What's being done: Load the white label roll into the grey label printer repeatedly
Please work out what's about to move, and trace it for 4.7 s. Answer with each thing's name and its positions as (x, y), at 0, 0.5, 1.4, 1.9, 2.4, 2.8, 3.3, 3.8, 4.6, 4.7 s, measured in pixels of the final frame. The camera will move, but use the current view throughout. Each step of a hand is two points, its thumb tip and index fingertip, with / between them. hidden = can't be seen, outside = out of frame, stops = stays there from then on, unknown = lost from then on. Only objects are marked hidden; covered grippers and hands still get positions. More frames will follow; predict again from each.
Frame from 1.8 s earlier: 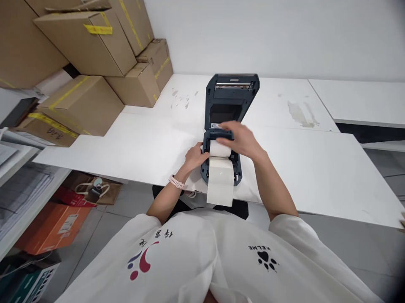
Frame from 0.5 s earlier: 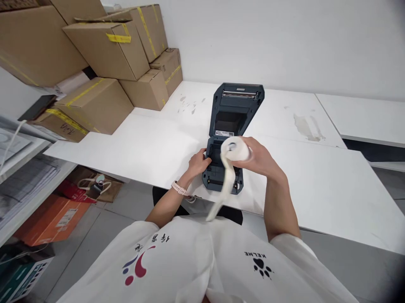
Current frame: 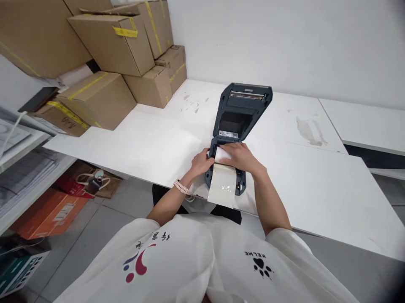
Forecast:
grey label printer: (233, 137) (234, 138) (231, 159) (231, 161) (230, 162) (235, 159) (233, 136) stops
white label roll: (225, 156) (226, 156) (226, 156) (226, 156) (226, 156) (226, 156) (226, 156) (227, 157) (269, 168) (259, 155)
left hand: (212, 160)/(212, 151) (212, 159)/(210, 153) (246, 160)/(243, 141) (219, 195)/(211, 208) (203, 169)/(205, 162) (206, 163)/(210, 151) (213, 160)/(211, 150) stops
right hand: (222, 157)/(221, 146) (291, 99)/(264, 93) (238, 172)/(236, 154) (241, 177)/(236, 167) (235, 182)/(235, 171) (251, 181)/(263, 160) (252, 114)/(267, 92) (223, 166)/(221, 147) (258, 168)/(262, 157) (245, 164)/(249, 145)

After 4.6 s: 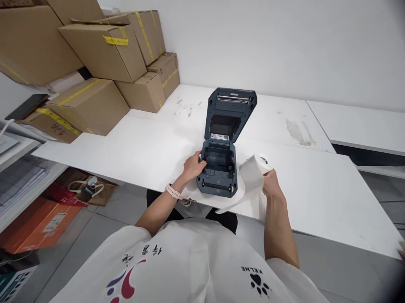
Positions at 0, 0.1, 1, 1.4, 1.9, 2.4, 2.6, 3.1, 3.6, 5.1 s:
grey label printer: (224, 140) (225, 137) (223, 138) (223, 138) (218, 165) (220, 160) (218, 164) (218, 165) (218, 165) (219, 149)
white label roll: (259, 167) (249, 155) (217, 158) (218, 158) hidden hidden hidden hidden hidden (217, 156)
left hand: (203, 162)/(203, 152) (203, 162)/(203, 152) (203, 161)/(203, 152) (204, 162)/(203, 152) (217, 149)/(212, 131) (226, 161)/(224, 143) (205, 168)/(203, 156) (212, 198)/(208, 210) (203, 180)/(196, 165) (202, 161)/(202, 157)
right hand: (248, 168)/(252, 158) (235, 164)/(238, 146) (212, 160)/(211, 149) (272, 85)/(254, 79) (218, 162)/(213, 151) (216, 169)/(211, 153) (222, 168)/(220, 155) (223, 172)/(218, 170) (221, 181)/(220, 173) (213, 164)/(209, 150)

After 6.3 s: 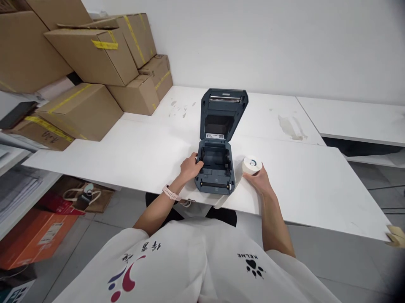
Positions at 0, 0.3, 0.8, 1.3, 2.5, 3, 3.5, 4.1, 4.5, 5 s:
grey label printer: (219, 139) (219, 137) (219, 137) (218, 139) (216, 164) (216, 162) (216, 163) (219, 135) stops
white label roll: (252, 167) (234, 151) (212, 159) (215, 159) (215, 159) (215, 159) (215, 159) (215, 159) (213, 159) (259, 163)
left hand: (200, 162)/(199, 157) (200, 162)/(199, 157) (199, 162)/(199, 157) (199, 160)/(197, 156) (201, 194)/(198, 208) (205, 192)/(200, 206) (196, 183)/(196, 165) (201, 163)/(199, 152) stops
right hand: (241, 172)/(250, 159) (227, 163)/(228, 144) (207, 164)/(207, 151) (262, 91)/(240, 94) (231, 180)/(225, 168) (220, 179)/(216, 172) (234, 189)/(238, 171) unknown

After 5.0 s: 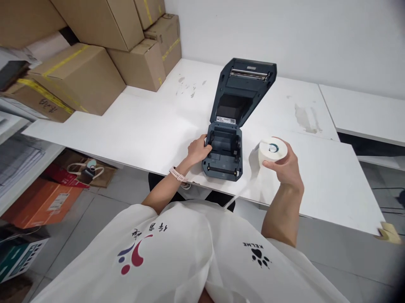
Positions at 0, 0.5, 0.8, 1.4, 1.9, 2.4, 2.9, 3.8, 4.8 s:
grey label printer: (231, 119) (231, 119) (231, 119) (231, 118) (228, 133) (226, 149) (224, 152) (226, 151) (232, 120)
white label roll: (272, 151) (266, 157) (230, 139) (222, 144) (223, 145) hidden hidden hidden (222, 143)
left hand: (207, 146)/(209, 136) (208, 147)/(209, 136) (208, 146)/(208, 136) (207, 147)/(208, 136) (205, 141)/(202, 135) (222, 159)/(215, 143) (212, 175)/(205, 171) (206, 163)/(204, 150) (208, 146)/(208, 138)
right hand: (259, 162)/(270, 139) (254, 163)/(259, 151) (228, 151)/(230, 130) (221, 137)/(220, 134) (296, 96)/(260, 96) (232, 162)/(247, 144) (231, 163)/(246, 146) (239, 164)/(251, 147) (218, 140)/(220, 124)

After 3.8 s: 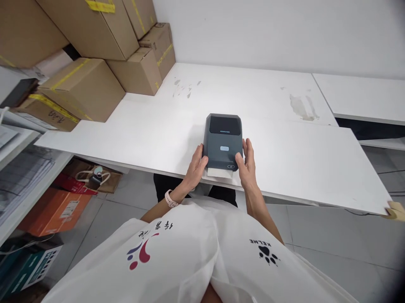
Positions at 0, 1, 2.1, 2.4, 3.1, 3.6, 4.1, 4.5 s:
grey label printer: (223, 142) (227, 114) (226, 115) (226, 112) (226, 113) (224, 136) (224, 139) (223, 142)
white label roll: hidden (219, 136) (235, 132) (239, 131) (221, 138) stops
left hand: (205, 155)/(203, 144) (206, 141)/(206, 133) (206, 141)/(206, 133) (206, 141)/(206, 133) (206, 142)/(206, 133) (195, 136)/(195, 134) (240, 138)/(234, 116) (203, 149)/(205, 149)
right hand: (236, 153)/(247, 137) (215, 133)/(215, 118) unknown

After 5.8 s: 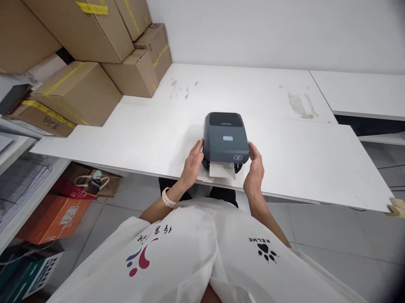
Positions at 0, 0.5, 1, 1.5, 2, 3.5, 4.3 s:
grey label printer: (225, 141) (226, 116) (224, 115) (226, 116) (225, 115) (225, 141) (226, 125)
white label roll: (221, 139) (221, 139) (220, 138) (258, 142) hidden hidden hidden
left hand: (201, 150)/(204, 138) (208, 143)/(205, 131) (206, 143)/(206, 133) (206, 143)/(206, 133) (206, 142)/(205, 133) (197, 127)/(197, 117) (236, 141)/(240, 121)
right hand: (253, 158)/(251, 141) (234, 104)/(245, 79) (220, 147)/(214, 130) (252, 150)/(260, 132) unknown

